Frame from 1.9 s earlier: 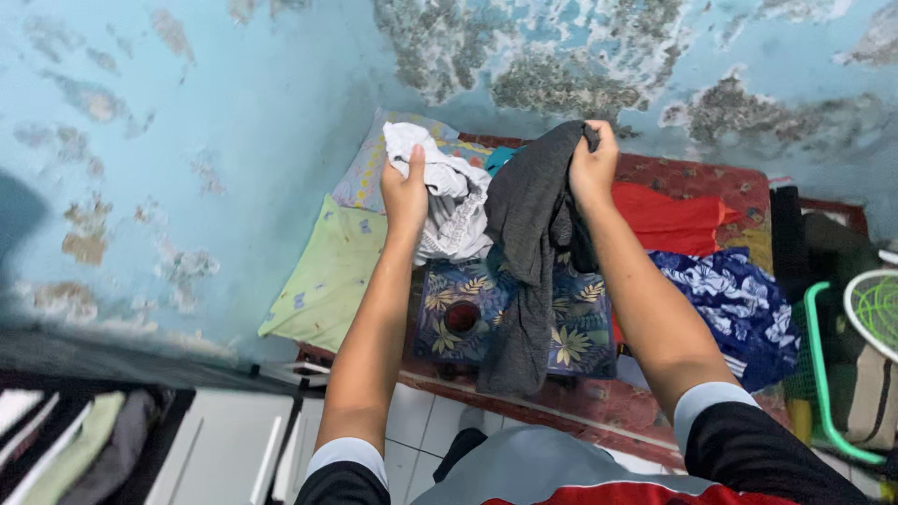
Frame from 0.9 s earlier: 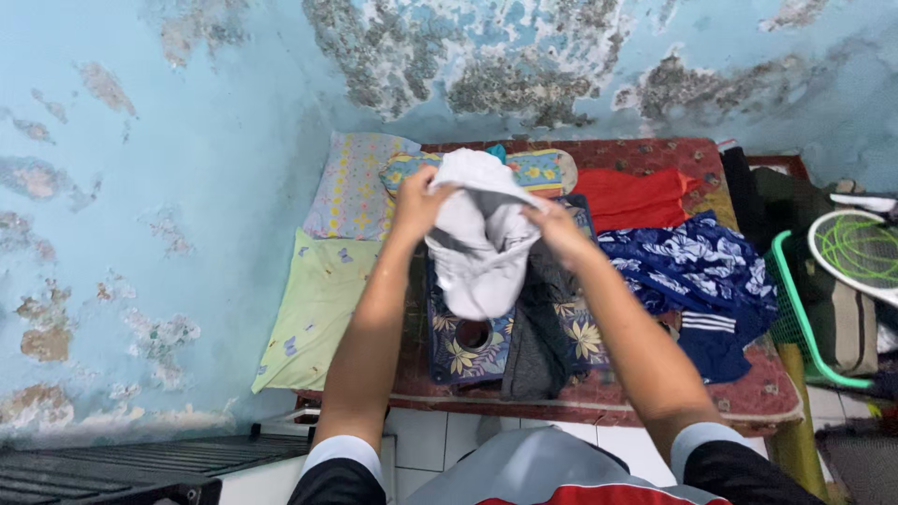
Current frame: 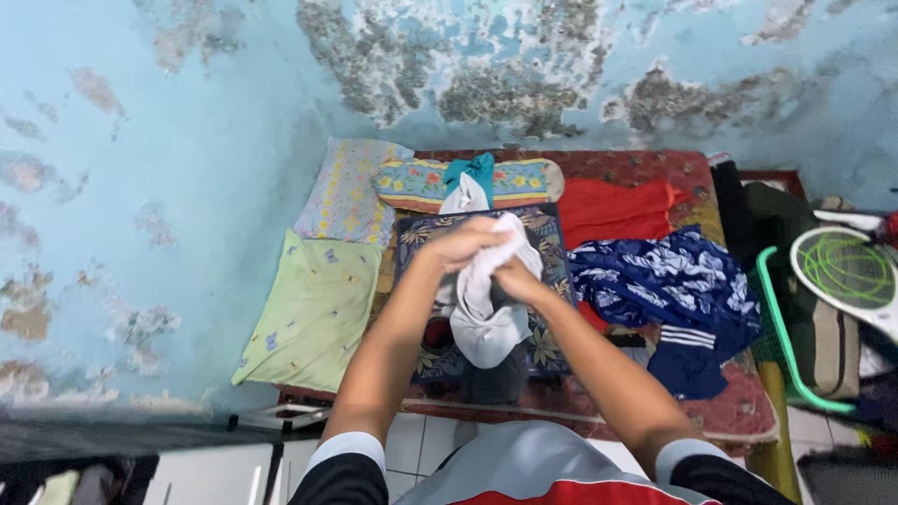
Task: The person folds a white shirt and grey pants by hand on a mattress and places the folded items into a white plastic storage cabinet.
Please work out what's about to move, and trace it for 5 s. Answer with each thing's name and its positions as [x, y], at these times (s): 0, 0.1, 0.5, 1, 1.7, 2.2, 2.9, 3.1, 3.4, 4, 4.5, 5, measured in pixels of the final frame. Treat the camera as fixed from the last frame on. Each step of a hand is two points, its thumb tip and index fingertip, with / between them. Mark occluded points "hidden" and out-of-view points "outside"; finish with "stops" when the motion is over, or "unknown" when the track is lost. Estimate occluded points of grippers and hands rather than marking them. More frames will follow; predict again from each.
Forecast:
white shorts: [491, 292] [496, 295] [509, 284] [488, 262] [471, 254] [499, 259] [475, 242] [465, 241] [452, 257] [457, 252] [496, 269] [472, 272]
left hand: [509, 237]/[517, 241] [523, 250]/[532, 252] [483, 229]/[493, 227] [408, 225]/[412, 225] [482, 270]/[470, 279] [480, 286]/[478, 276] [441, 196]/[442, 183] [451, 185]/[465, 181] [415, 184]/[439, 183] [439, 211]/[446, 205] [507, 251]/[517, 241] [397, 250]/[406, 245]
right hand: [484, 266]/[480, 272] [473, 264]/[468, 270] [485, 265]/[474, 270] [545, 213]/[533, 212] [479, 218]/[481, 225] [522, 181]/[524, 185] [586, 203]/[592, 204] [486, 267]/[485, 238] [478, 249]/[479, 245] [473, 259]/[477, 241] [439, 267]/[435, 258] [570, 226]/[573, 221]

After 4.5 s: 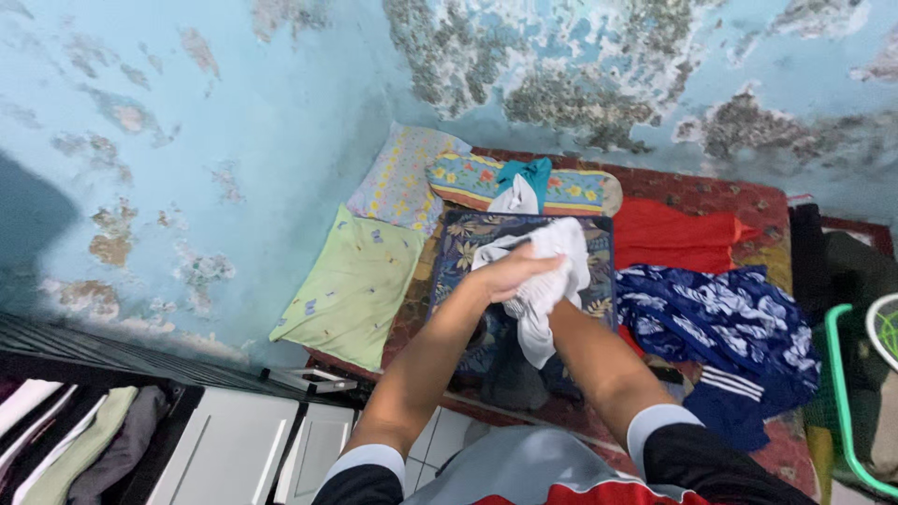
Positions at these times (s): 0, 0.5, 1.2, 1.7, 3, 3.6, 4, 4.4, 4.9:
white shorts: [542, 278] [515, 277] [504, 237] [515, 236] [572, 251] [547, 236] [551, 234] [553, 236] [549, 277]
left hand: [556, 261]/[567, 253] [444, 243]/[454, 240] [442, 169]/[445, 162] [503, 180]/[499, 170] [504, 149]/[510, 140] [430, 168]/[430, 166] [452, 175]/[460, 166] [451, 176]/[463, 167] [460, 246]/[463, 248]
right hand: [484, 267]/[481, 257] [626, 246]/[630, 241] [599, 241]/[597, 223] [556, 216]/[547, 172] [594, 205]/[603, 146] [665, 156]/[652, 150] [679, 200]/[674, 194] [692, 182]/[696, 171] [635, 243]/[633, 230]

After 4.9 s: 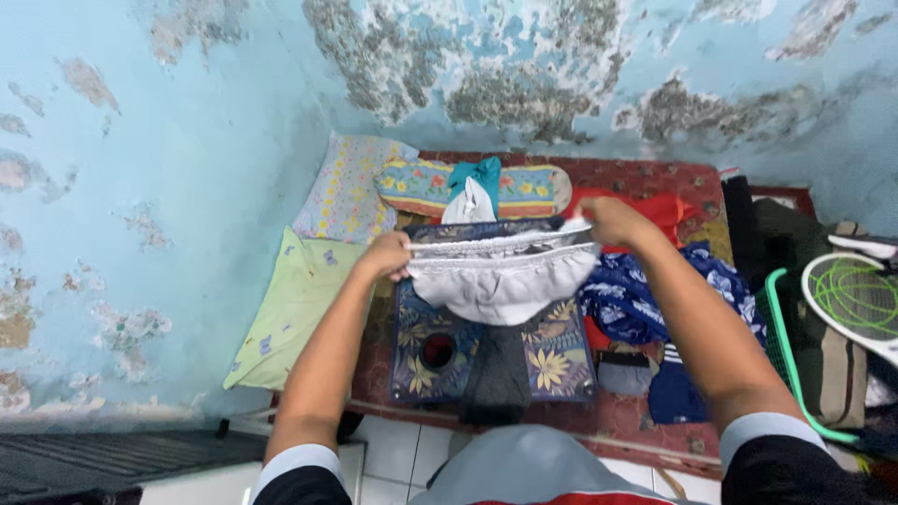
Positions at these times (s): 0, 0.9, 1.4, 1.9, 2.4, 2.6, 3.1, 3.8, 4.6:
white shorts: [502, 274] [485, 237] [477, 291] [470, 268] [478, 277] [468, 271] [434, 275] [415, 284] [385, 371]
left hand: [409, 253]/[413, 255] [404, 295]/[403, 266] [413, 350]/[400, 354] [406, 255]/[399, 253] [447, 322]/[438, 311] [432, 315]/[425, 305] [432, 322]/[422, 310] [405, 313]/[407, 315] [362, 407]/[380, 382]
right hand: [579, 231]/[576, 218] [569, 277]/[550, 248] [555, 326]/[552, 329] [533, 240]/[539, 234] [515, 288]/[526, 290] [513, 265]/[523, 250] [451, 292]/[464, 273] [422, 282]/[430, 263] [426, 374]/[387, 336]

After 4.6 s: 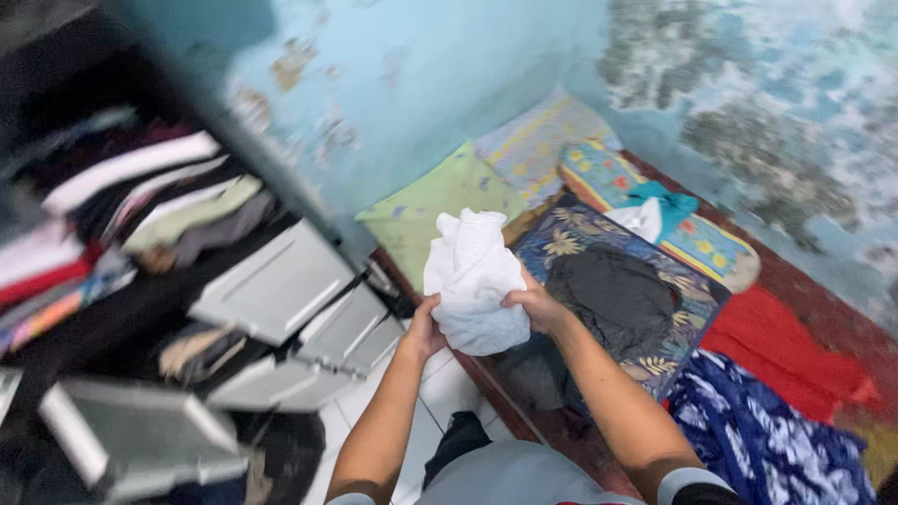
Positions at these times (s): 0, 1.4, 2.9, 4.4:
white shorts: [474, 283] outside outside hidden
dark grey pants: [612, 302] [612, 302] [612, 302] [598, 314]
left hand: [438, 295]/[460, 292] outside [341, 283]/[315, 243] [566, 315]/[564, 288]
right hand: [506, 306]/[498, 259] [29, 303]/outside [337, 287]/[324, 243] [610, 340]/[626, 328]

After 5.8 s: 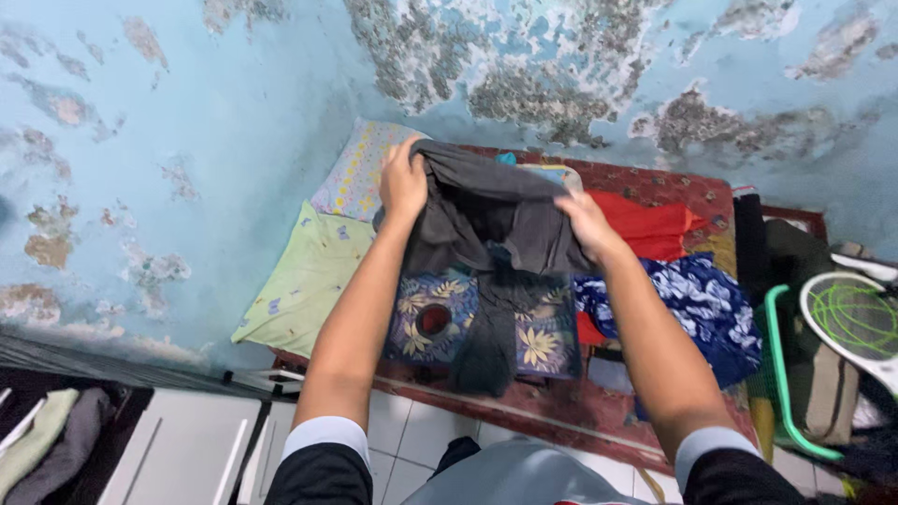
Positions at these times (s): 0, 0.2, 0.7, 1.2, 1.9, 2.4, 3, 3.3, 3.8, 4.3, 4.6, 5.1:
dark grey pants: [491, 217] [527, 233] [491, 236] [465, 222] [511, 241] [498, 249] [503, 240] [508, 236] [492, 231] [471, 224] [457, 221] [465, 224]
left hand: [421, 156]/[418, 138] [469, 185]/[457, 172] [452, 181]/[451, 181] [393, 140]/[399, 142] [499, 234]/[484, 211] [494, 200]/[489, 201] [492, 201]/[482, 198] [480, 206]/[483, 211] [458, 188]/[436, 176] [450, 164]/[459, 162] [423, 139]/[436, 134] [458, 166]/[437, 148]
right hand: [557, 201]/[543, 193] [554, 172]/[535, 178] [501, 214]/[504, 190] [512, 213]/[510, 188] [530, 188]/[530, 184] [504, 206]/[517, 177] [539, 178]/[538, 182] [530, 179]/[540, 175] [529, 197]/[517, 201] [497, 237]/[511, 198] [490, 239]/[501, 230] [493, 203]/[485, 203]

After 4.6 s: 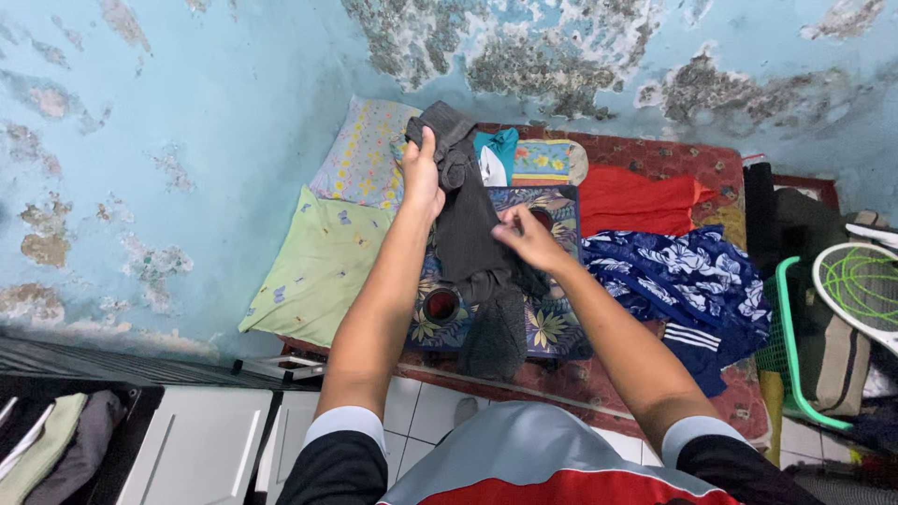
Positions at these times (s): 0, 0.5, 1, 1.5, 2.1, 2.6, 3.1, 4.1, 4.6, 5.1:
dark grey pants: [466, 213] [474, 216] [495, 233] [496, 229] [490, 253] [503, 236] [499, 231] [504, 235] [484, 227] [454, 226]
left hand: [425, 127]/[438, 121] [463, 154]/[440, 136] [482, 192]/[478, 194] [475, 171]/[469, 169] [470, 173]/[475, 180] [506, 218]/[488, 196] [478, 183]/[463, 174] [487, 216]/[471, 192] [467, 145]/[486, 157] [400, 164]/[382, 175]
right hand: [498, 228]/[508, 218] [500, 191]/[491, 191] [510, 166]/[509, 159] [518, 157]/[513, 171] [492, 209]/[511, 191] [510, 169]/[496, 173] [513, 158]/[508, 160] [552, 184]/[543, 176] [492, 216]/[509, 186] [508, 195]/[492, 196]

